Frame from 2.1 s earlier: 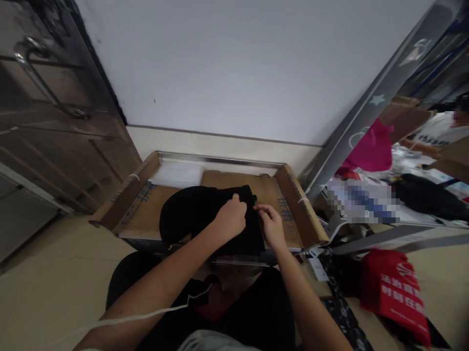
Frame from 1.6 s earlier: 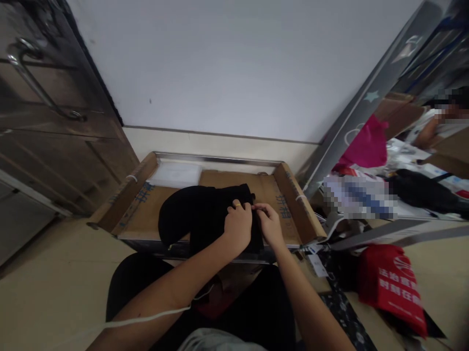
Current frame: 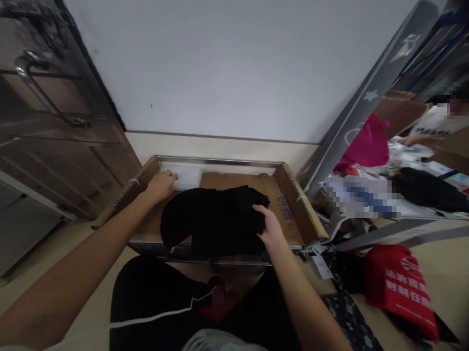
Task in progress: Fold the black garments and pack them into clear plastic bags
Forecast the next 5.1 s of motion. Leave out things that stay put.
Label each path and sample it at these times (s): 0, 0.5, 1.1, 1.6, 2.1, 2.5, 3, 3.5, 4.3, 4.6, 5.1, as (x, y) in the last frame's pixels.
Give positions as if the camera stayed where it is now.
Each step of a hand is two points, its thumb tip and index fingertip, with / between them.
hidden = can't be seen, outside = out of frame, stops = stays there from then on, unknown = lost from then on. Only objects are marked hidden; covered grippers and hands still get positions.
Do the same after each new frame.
black garment: (247, 212) (249, 211) (249, 212) (251, 212) (245, 219) (246, 223) (242, 225) (239, 231) (237, 207) (239, 208) hidden
clear plastic zip bag: (182, 175) (182, 175) (183, 176) (198, 161) (218, 198) (226, 200) (226, 209) (241, 207) (234, 214) (233, 214) (231, 218)
left hand: (172, 186)/(177, 180) (174, 185)/(175, 185) (174, 184)/(172, 186) (192, 172)/(192, 172) (225, 204)/(226, 209) (231, 209)/(232, 213) (237, 212)/(238, 214) (244, 218)/(244, 220) (231, 198)/(228, 198) (232, 196)/(231, 197) (232, 209)/(231, 207)
right hand: (252, 206)/(251, 203) (256, 212)/(256, 207) (256, 213)/(256, 206) (250, 213)/(253, 202) (246, 225)/(248, 207) (251, 218)/(252, 212) (243, 213)/(244, 209) (239, 211)/(241, 201) (260, 211)/(257, 201) (253, 219)/(257, 190) (253, 200)/(253, 202)

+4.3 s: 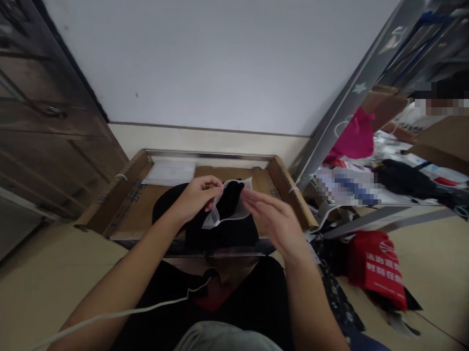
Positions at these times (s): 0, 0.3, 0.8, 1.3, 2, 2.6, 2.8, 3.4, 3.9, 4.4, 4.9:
clear plastic zip bag: (228, 205) (227, 205) (225, 210) (232, 193) (231, 195) (224, 193) (219, 196) (214, 190) (215, 193) stops
left hand: (224, 191)/(221, 191) (225, 190)/(224, 190) (226, 202)/(224, 201) (219, 181)/(220, 173) (217, 181)/(215, 177) (205, 181)/(202, 181) (211, 186)/(213, 187) (187, 178)/(188, 178) (182, 197)/(188, 201) (213, 182)/(218, 181) (215, 188)/(218, 180)
right hand: (253, 203)/(251, 193) (247, 212)/(250, 183) (246, 193)/(246, 195) (258, 182)/(258, 184) (255, 182)/(255, 185) (240, 180)/(237, 175) (222, 185)/(214, 182) (243, 184)/(238, 187) (244, 205)/(237, 203) (220, 190)/(220, 180) (218, 192)/(220, 182)

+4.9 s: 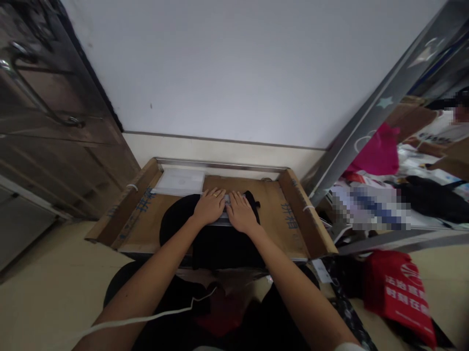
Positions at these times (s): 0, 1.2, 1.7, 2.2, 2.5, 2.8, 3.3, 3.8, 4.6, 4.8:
clear plastic zip bag: (226, 208) (223, 209) (231, 213) (266, 204) (272, 203) stops
black garment: (224, 241) (224, 241) (224, 241) (224, 241) (224, 241) (224, 241) (224, 241) (224, 241) (220, 230) (220, 231)
left hand: (224, 200)/(227, 191) (195, 193)/(200, 191) (192, 192)/(197, 191) (196, 192)/(201, 192) (197, 193)/(202, 193) (198, 193)/(203, 193) (199, 194)/(204, 194) (201, 194)/(207, 195) (169, 219)/(167, 219) (167, 215)/(168, 217)
right hand: (227, 205)/(229, 194) (220, 196)/(223, 194) (235, 193)/(234, 186) (253, 202)/(250, 192) (255, 199)/(254, 190) (255, 197)/(256, 188) (255, 197)/(257, 187) (238, 202)/(231, 195) (244, 203)/(241, 193) (247, 203)/(243, 190)

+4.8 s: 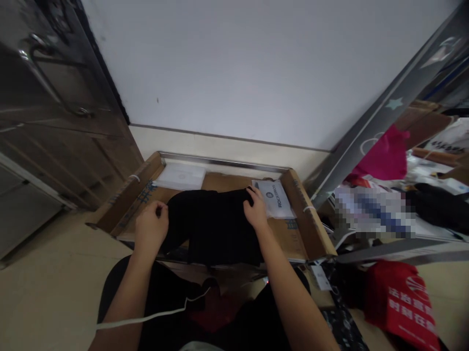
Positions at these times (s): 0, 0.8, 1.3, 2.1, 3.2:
black garment: (217, 224) (223, 223) (232, 222) (226, 220) (223, 225)
left hand: (166, 206)/(167, 209) (187, 215)/(194, 190) (224, 223)/(227, 202) (215, 191)/(210, 193) (188, 222)/(195, 221)
right hand: (247, 201)/(244, 188) (253, 198)/(247, 188) (253, 198)/(248, 189) (253, 196)/(253, 184) (263, 232)/(255, 236)

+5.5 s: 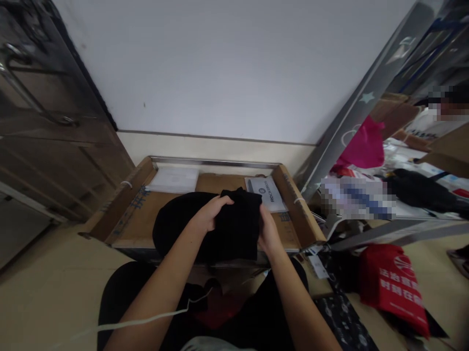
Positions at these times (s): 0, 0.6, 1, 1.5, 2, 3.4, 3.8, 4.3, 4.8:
black garment: (239, 216) (235, 214) (235, 213) (236, 213) (235, 217) (228, 223) (223, 204) (214, 222) hidden
clear plastic zip bag: (173, 179) (173, 179) (176, 178) (194, 177) (208, 193) (211, 227) (213, 209) (215, 221) (219, 224)
left hand: (234, 202)/(233, 201) (194, 187)/(199, 184) (167, 185)/(169, 186) (190, 181)/(191, 180) (213, 205)/(215, 207) (230, 213)/(227, 213) (215, 195)/(211, 193) (224, 210)/(221, 210) (234, 213)/(228, 216)

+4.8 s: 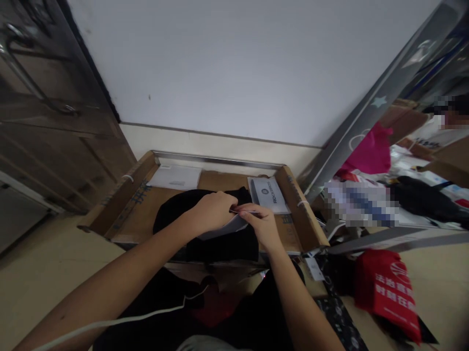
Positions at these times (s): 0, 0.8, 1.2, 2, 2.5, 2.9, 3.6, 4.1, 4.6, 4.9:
clear plastic zip bag: (226, 225) (231, 211) (230, 208) (224, 211) (220, 202) (219, 196) (217, 203) stops
left hand: (238, 213)/(232, 217) (227, 204)/(229, 204) (214, 193)/(210, 183) (217, 199)/(220, 203) (197, 181)/(196, 184) (192, 196)/(196, 199) (218, 203)/(222, 192) (216, 205)/(222, 194) (210, 203)/(215, 191) (210, 204)/(216, 194)
right hand: (240, 211)/(240, 210) (256, 195)/(256, 195) (258, 195)/(258, 195) (227, 197)/(218, 194) (247, 199)/(240, 201) (254, 210)/(246, 209) (221, 203)/(220, 191) stops

